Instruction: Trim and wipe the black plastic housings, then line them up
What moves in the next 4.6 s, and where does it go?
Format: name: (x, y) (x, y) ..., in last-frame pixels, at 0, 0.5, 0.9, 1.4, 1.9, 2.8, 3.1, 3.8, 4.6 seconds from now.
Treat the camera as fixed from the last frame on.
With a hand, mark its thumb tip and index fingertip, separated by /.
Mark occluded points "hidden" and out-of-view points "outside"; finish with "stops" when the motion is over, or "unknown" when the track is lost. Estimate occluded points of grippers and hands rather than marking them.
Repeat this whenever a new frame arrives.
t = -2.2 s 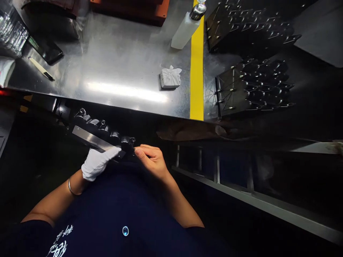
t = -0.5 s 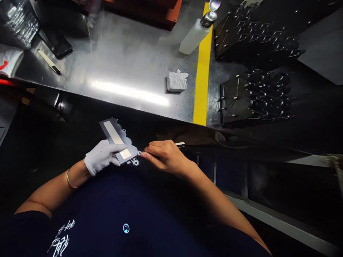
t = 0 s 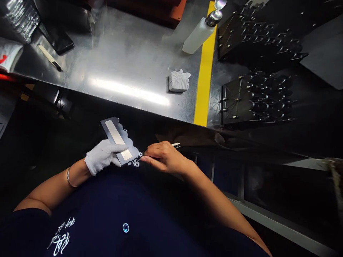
black plastic housing: (120, 142) (129, 145) (117, 148) (123, 159) (123, 156) (124, 157) (125, 158) (125, 157) (127, 161)
slim metal trimming knife: (160, 150) (155, 156) (149, 143) (146, 148) (137, 146) (138, 148) (140, 151) (141, 153) (143, 161)
left hand: (129, 144)/(131, 146) (123, 133)/(126, 143) (122, 131)/(118, 140) (130, 146)/(126, 152) (128, 141)/(124, 147) (130, 143)/(125, 149) (131, 142)/(125, 150) (129, 141)/(122, 148) (132, 148)/(127, 152)
right hand: (141, 160)/(148, 165) (132, 159)/(131, 141) (137, 140)/(133, 137) (135, 147)/(132, 149) (139, 145)/(136, 155) (140, 147)/(140, 158) (142, 150)/(140, 159) (143, 151)/(139, 159) (135, 173)/(146, 168)

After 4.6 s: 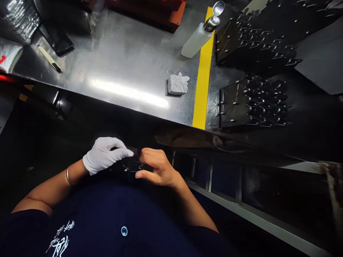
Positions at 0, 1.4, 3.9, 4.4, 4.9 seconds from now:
black plastic housing: (125, 163) (117, 150) (93, 50) stops
slim metal trimming knife: (141, 163) (149, 148) hidden (188, 97) (178, 79)
white wiping cloth: (178, 84) (178, 84) (178, 84) (176, 81) (175, 76)
left hand: (131, 150)/(126, 154) (124, 128)/(119, 143) (164, 104)/(157, 90) (129, 112)/(143, 122) (125, 111)/(141, 123)
right hand: (133, 176)/(144, 171) (141, 144)/(136, 148) unknown

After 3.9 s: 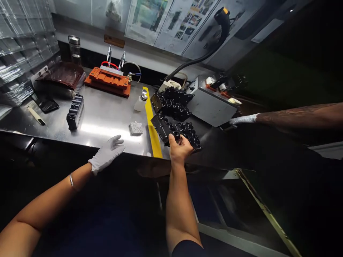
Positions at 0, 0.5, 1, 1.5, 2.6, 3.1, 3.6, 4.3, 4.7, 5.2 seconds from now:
black plastic housing: hidden (108, 157) (108, 158) (109, 155) (107, 152) (102, 151) (109, 159) stops
slim metal trimming knife: hidden (146, 136) (137, 124) (154, 95) (125, 140) (140, 133) (129, 147) (132, 149) (134, 153) (136, 152)
white wiping cloth: (136, 128) (136, 126) (135, 123) (151, 95) (121, 134) (137, 128) (138, 125) stops
left hand: (127, 144)/(123, 134) (105, 151)/(116, 158) (102, 151)/(115, 159) (100, 149)/(115, 156) (103, 146)/(114, 152) (96, 145)/(105, 147) (107, 160)/(105, 150) stops

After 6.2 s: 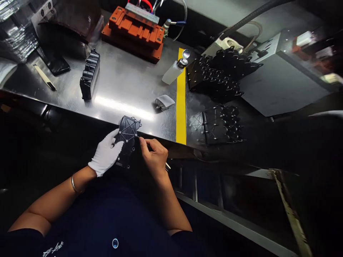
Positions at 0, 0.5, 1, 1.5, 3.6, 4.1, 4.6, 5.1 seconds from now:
black plastic housing: (127, 141) (127, 157) (108, 142) hidden (96, 147) (92, 135) (77, 147) (92, 134)
slim metal trimming knife: (154, 152) (155, 156) (142, 157) (127, 162) (132, 152) (135, 154) stops
left hand: (123, 141)/(121, 129) (116, 160)/(124, 147) (110, 154)/(108, 153) unknown
right hand: (141, 138)/(140, 144) (139, 151)/(139, 148) (140, 145)/(137, 143) (130, 162)/(122, 160) (130, 153)/(127, 153) (136, 159)/(132, 157) unknown

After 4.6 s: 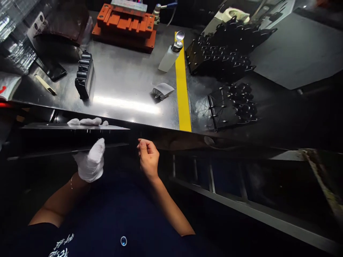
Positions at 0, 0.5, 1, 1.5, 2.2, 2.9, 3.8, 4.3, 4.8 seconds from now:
black plastic housing: (75, 139) (88, 126) (112, 132) (123, 148) (112, 170) (118, 161) (126, 152) (127, 153) (124, 152)
slim metal trimming knife: (135, 143) (134, 144) (138, 165) (148, 128) (162, 136) (156, 146) (163, 151) (164, 154) (151, 151)
left hand: (105, 136)/(90, 117) (113, 134)/(95, 116) (115, 126)/(114, 126) (128, 155)/(127, 142) (117, 166)/(126, 164) (128, 158)/(126, 156) (125, 165)/(119, 141) (125, 166)/(119, 142) (123, 160)/(119, 146)

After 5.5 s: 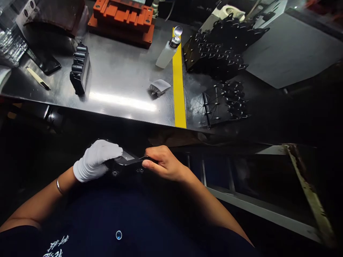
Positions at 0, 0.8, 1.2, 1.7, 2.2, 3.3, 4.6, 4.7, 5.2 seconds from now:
black plastic housing: (125, 161) (121, 156) (122, 157) (121, 151) (106, 140) (109, 144) (112, 147) (112, 150) (116, 141)
slim metal trimming knife: (144, 158) (141, 156) (142, 156) (144, 153) (126, 146) (132, 145) (136, 158) (149, 151) (147, 152)
left hand: (113, 160)/(123, 154) (118, 159)/(122, 147) (120, 159)/(123, 148) (117, 158)/(122, 140) (106, 139)/(108, 136) (109, 142)/(113, 140) (113, 145)/(116, 146) (111, 145)/(116, 150) (117, 150)/(117, 145)
right hand: (142, 160)/(154, 166) (133, 170)/(143, 156) (134, 169)/(143, 155) (134, 164)/(136, 158) (124, 144)/(120, 150) (131, 147)/(128, 148) (132, 160)/(138, 163) (137, 157)/(138, 150) (136, 150)/(136, 139)

